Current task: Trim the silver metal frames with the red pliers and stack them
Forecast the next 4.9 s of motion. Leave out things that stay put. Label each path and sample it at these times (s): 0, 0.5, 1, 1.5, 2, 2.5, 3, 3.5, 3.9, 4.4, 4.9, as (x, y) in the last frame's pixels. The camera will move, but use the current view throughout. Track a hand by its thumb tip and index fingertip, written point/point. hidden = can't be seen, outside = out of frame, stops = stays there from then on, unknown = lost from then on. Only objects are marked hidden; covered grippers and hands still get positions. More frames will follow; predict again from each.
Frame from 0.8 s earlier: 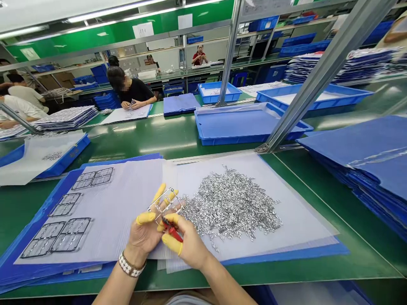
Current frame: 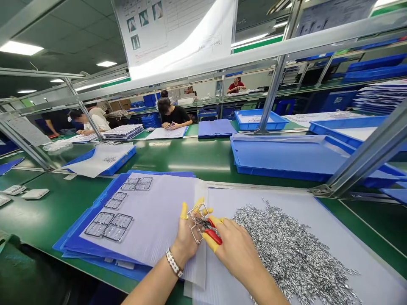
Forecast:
red pliers: (211, 230) (210, 229) (207, 229) (219, 225) (219, 225) (227, 235) (222, 234) (220, 234) (215, 239) (234, 225) (208, 242)
silver metal frame: (198, 222) (201, 224) (198, 221) (203, 227) (203, 226) (203, 225) (203, 224) (201, 221) (201, 221) (208, 216) (202, 215)
left hand: (185, 202)/(203, 199) (194, 206)/(207, 202) (192, 206)/(202, 200) (195, 207)/(211, 207) (197, 208)/(211, 208) (193, 204)/(210, 206) (193, 205)/(209, 206) (189, 204)/(205, 203) (189, 204)/(205, 202) (207, 220)/(211, 203) (191, 205)/(196, 197)
right hand: (210, 232)/(208, 221) (209, 229)/(209, 219) (210, 231)/(209, 221) (220, 226)/(221, 217) (221, 227)/(222, 219) (227, 234)/(228, 223) (223, 236)/(225, 226) (223, 235)/(225, 229) (217, 239)/(216, 230) (225, 225)/(223, 224) (215, 233)/(207, 225)

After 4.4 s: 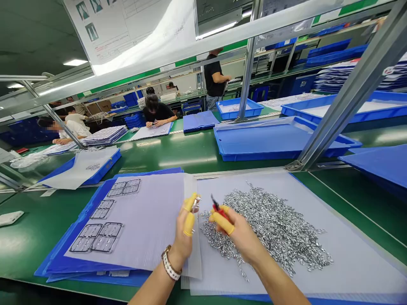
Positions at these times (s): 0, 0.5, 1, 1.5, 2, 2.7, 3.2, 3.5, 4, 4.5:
red pliers: (220, 213) (196, 235) (198, 224) (197, 223) (199, 221) (205, 215) (205, 215) (203, 216) (209, 222) (208, 223)
silver metal frame: (195, 208) (191, 209) (187, 214) (189, 217) (187, 217) (191, 220) (192, 220) (190, 219) (189, 217) (189, 214)
left hand: (194, 213)/(197, 195) (178, 201)/(184, 192) (174, 198)/(186, 192) (178, 203)/(189, 196) (176, 201)/(191, 198) (180, 203)/(195, 200) (181, 203)/(195, 201) (179, 203)/(194, 200) (177, 200)/(194, 198) (176, 199)/(192, 196)
right hand: (212, 214)/(211, 213) (203, 224)/(195, 218) (197, 227)/(194, 215) (196, 223)/(197, 216) (199, 221)/(201, 214) (203, 218)/(207, 210) (203, 217)/(207, 212) (205, 217)/(208, 211) (208, 222)/(212, 217) (210, 223)/(212, 218)

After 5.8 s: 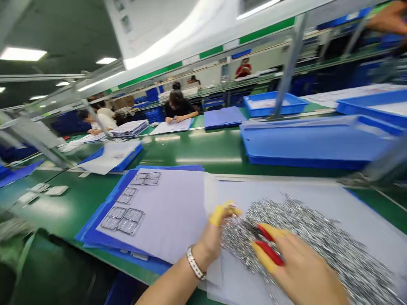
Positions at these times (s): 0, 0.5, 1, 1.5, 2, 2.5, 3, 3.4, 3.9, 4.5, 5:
red pliers: (265, 241) (256, 242) (247, 242) (252, 246) (249, 252) (244, 229) (233, 217) (240, 233) (230, 236) (232, 240) (231, 236)
silver metal frame: (230, 216) (179, 220) (174, 224) stops
silver metal frame: (130, 221) (130, 221) (135, 220) (122, 216) (194, 208) (224, 229) (226, 225) (221, 225) (220, 227) stops
left hand: (221, 205)/(235, 204) (183, 227)/(179, 203) (142, 223)/(142, 211) (128, 213)/(130, 215) (171, 197)/(182, 190) (209, 202)/(224, 198) (214, 208)/(221, 200) (203, 202)/(218, 198) (206, 206)/(222, 202) (210, 209)/(224, 205) (208, 206)/(225, 205)

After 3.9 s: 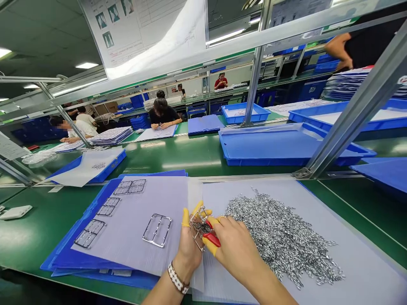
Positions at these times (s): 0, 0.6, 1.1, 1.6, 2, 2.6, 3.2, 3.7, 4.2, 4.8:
red pliers: (210, 234) (211, 237) (210, 234) (210, 233) (217, 228) (216, 228) (205, 231) (232, 241) (236, 247) (233, 246)
silver metal frame: (200, 226) (202, 228) (201, 229) (201, 228) (201, 230) (201, 230) (194, 235) (206, 235) (211, 235) (213, 235)
left hand: (187, 208)/(202, 203) (191, 210)/(204, 205) (189, 208)/(205, 205) (191, 209)/(205, 206) (188, 208)/(207, 208) (189, 209)/(206, 208) (193, 213)/(206, 210) (192, 216)/(206, 211) (195, 211)/(214, 212) (196, 212)/(214, 211)
right hand: (210, 236)/(209, 224) (212, 238)/(211, 226) (210, 236)/(210, 225) (210, 235)/(210, 229) (218, 229)/(218, 220) (216, 228)/(216, 220) (215, 230)/(217, 224) (230, 246)/(232, 234) (238, 246)/(235, 237) (234, 246)/(233, 236)

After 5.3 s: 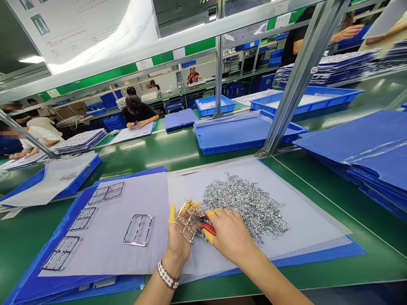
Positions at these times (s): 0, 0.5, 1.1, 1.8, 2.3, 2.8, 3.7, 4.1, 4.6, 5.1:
red pliers: (207, 225) (206, 227) (202, 235) (200, 236) (211, 213) (194, 224) (194, 221) (194, 222) (200, 215) (199, 215)
left hand: (174, 204)/(191, 200) (171, 204)/(187, 199) (170, 204)/(184, 198) (171, 205)/(185, 199) (189, 216)/(188, 202) unknown
right hand: (209, 226)/(208, 219) (208, 225)/(207, 214) (202, 235)/(198, 220) (202, 236)/(199, 223) (206, 224)/(206, 216) (198, 228)/(192, 212) (193, 224)/(194, 215) (194, 224)/(194, 216) (200, 215)/(202, 207) (202, 215)/(203, 209)

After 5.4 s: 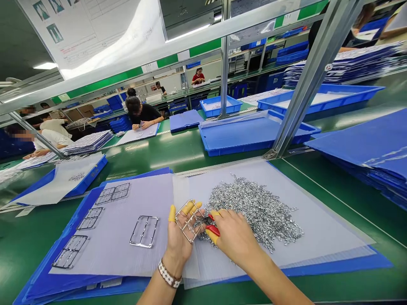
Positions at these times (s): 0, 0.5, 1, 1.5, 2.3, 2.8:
red pliers: (211, 226) (209, 227) (203, 234) (209, 235) hidden hidden
silver metal frame: (189, 221) (190, 221) (187, 219) (189, 220) (153, 224) (146, 230)
left hand: (175, 204)/(193, 201) (177, 205)/(194, 202) (172, 204)/(189, 200) (171, 205)/(186, 199) (155, 234)/(150, 208) (128, 199)/(130, 182)
right hand: (211, 225)/(213, 218) (214, 225)/(214, 222) (203, 232)/(203, 224) (210, 232)/(207, 225) unknown

